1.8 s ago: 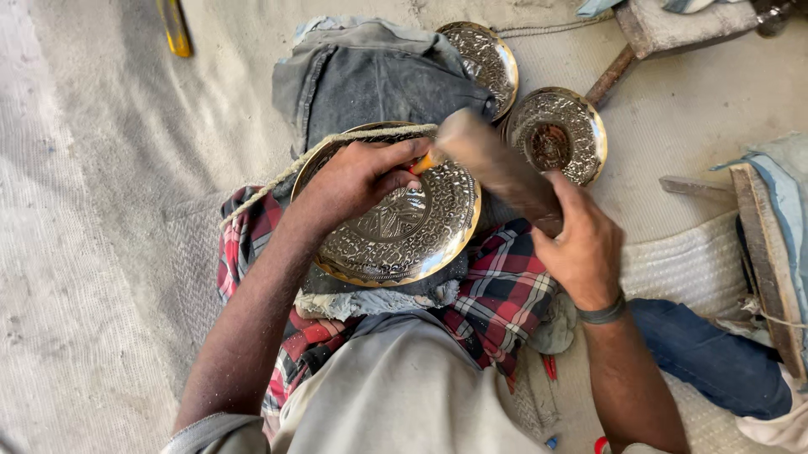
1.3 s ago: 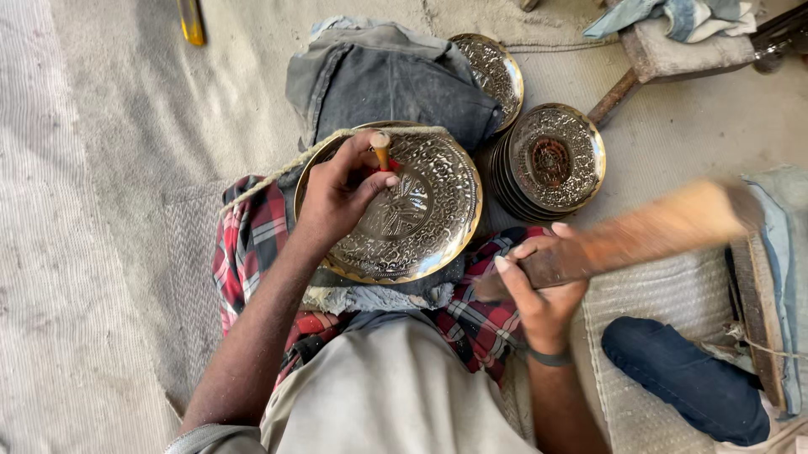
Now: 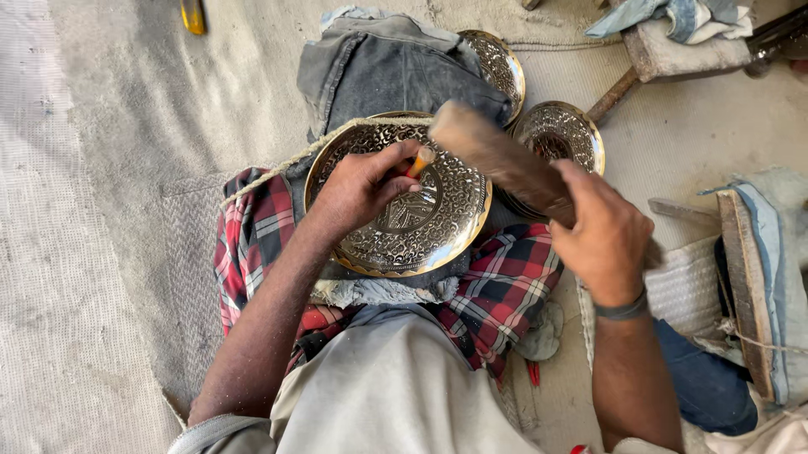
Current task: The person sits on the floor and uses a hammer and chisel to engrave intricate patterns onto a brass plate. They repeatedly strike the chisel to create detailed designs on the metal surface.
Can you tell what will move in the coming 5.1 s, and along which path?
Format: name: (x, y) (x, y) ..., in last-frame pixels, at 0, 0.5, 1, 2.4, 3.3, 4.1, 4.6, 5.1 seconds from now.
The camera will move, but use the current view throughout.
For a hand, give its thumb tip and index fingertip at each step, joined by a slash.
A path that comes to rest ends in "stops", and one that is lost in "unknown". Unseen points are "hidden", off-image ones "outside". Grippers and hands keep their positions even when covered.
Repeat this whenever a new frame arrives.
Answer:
wooden striking stick: (524, 174) (514, 176) (523, 161) (603, 129) (598, 141) (641, 138) (495, 266) (477, 328)
orange-handled chisel: (418, 165) (418, 168) (419, 169) (421, 161) (419, 160) (420, 163) (245, 217) (252, 164)
left hand: (419, 190)/(422, 147) (419, 190)/(424, 148) (419, 191)/(425, 151) (420, 188)/(422, 145) (418, 186)/(423, 142) (418, 188)/(426, 145) (267, 227)/(239, 200) (261, 165)/(241, 154)
right hand: (559, 210)/(567, 169) (547, 213)/(558, 162) (545, 215)/(560, 169) (542, 204)/(554, 172) (535, 207)/(553, 168) (544, 206)/(566, 179) (475, 293)/(500, 258) (485, 196)/(488, 193)

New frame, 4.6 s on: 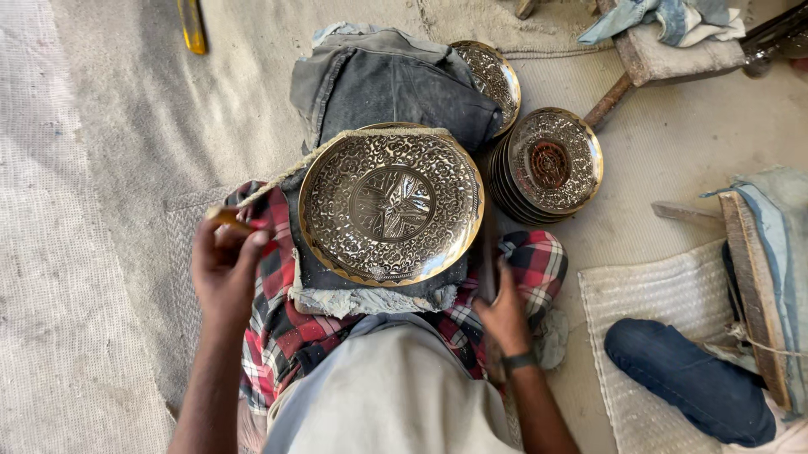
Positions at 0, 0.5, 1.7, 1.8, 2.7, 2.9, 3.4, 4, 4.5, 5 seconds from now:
wooden striking stick: (489, 265) (473, 326) (547, 235) (546, 211) (532, 134) (542, 156) (540, 158) (529, 153) (522, 143) (596, 117)
orange-handled chisel: (240, 226) (246, 175) (404, 155) (403, 152) (401, 147) (404, 153) (405, 155) (407, 152) (410, 151) (414, 150)
left hand: (261, 235)/(233, 209) (254, 175)/(235, 166) (414, 172)/(401, 132) (414, 172)/(401, 131) (413, 166)/(399, 126) (413, 168)/(401, 129) (415, 168)/(404, 137) (415, 168)/(406, 134) (414, 170)/(409, 130) (417, 171)/(415, 131)
right hand: (473, 293)/(496, 258) (474, 195)/(477, 193) (518, 276)/(536, 238) (533, 259)/(555, 216) (562, 181)/(572, 125) (563, 176)/(571, 120) (562, 176)/(563, 134) (556, 170)/(562, 125) (556, 189)/(572, 135) (556, 191)/(579, 145)

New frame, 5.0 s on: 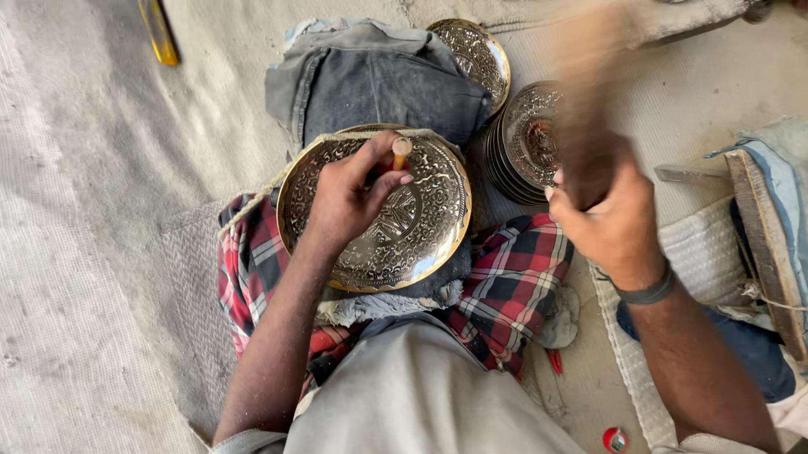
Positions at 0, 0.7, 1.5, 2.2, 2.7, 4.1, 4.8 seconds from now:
wooden striking stick: (587, 113) (568, 116) (518, 174) (568, 119) (514, 165) (527, 152) (493, 172)
right hand: (553, 188)/(574, 138) (553, 192)/(575, 136) (549, 210)/(560, 149) (556, 199)/(572, 133) (552, 206)/(564, 140) (536, 211)/(549, 148) (526, 223)/(539, 166)

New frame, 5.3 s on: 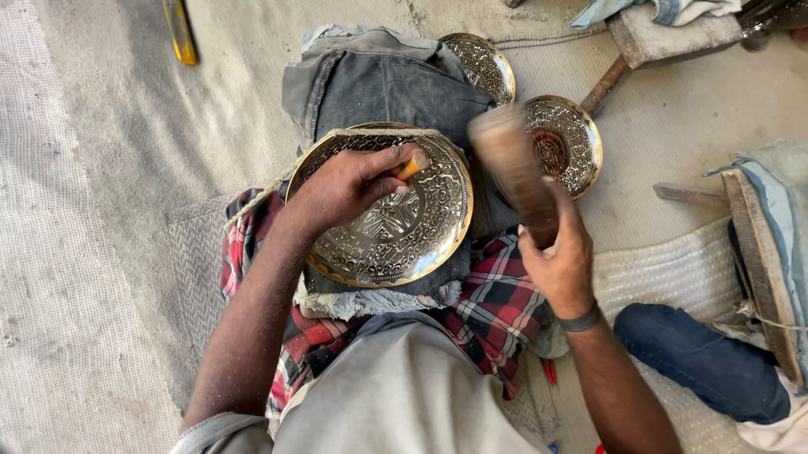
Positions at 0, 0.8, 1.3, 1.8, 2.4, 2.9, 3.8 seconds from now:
wooden striking stick: (520, 179) (496, 274) (488, 268) (535, 216) (483, 130) (461, 118) (491, 128)
orange-handled chisel: (409, 168) (238, 317) (247, 291) (385, 158) (393, 149) stops
left hand: (405, 190)/(421, 150) (248, 308)/(236, 292) (269, 291)/(238, 274) (401, 173)/(378, 139) (408, 165)/(389, 129) (400, 163)/(384, 131) (403, 160)/(390, 130)
right hand: (524, 231)/(546, 179) (477, 284)/(488, 263) (472, 284)/(479, 263) (518, 266)/(542, 213) (513, 156)/(496, 92) (515, 156)/(483, 89) (521, 157)/(511, 75)

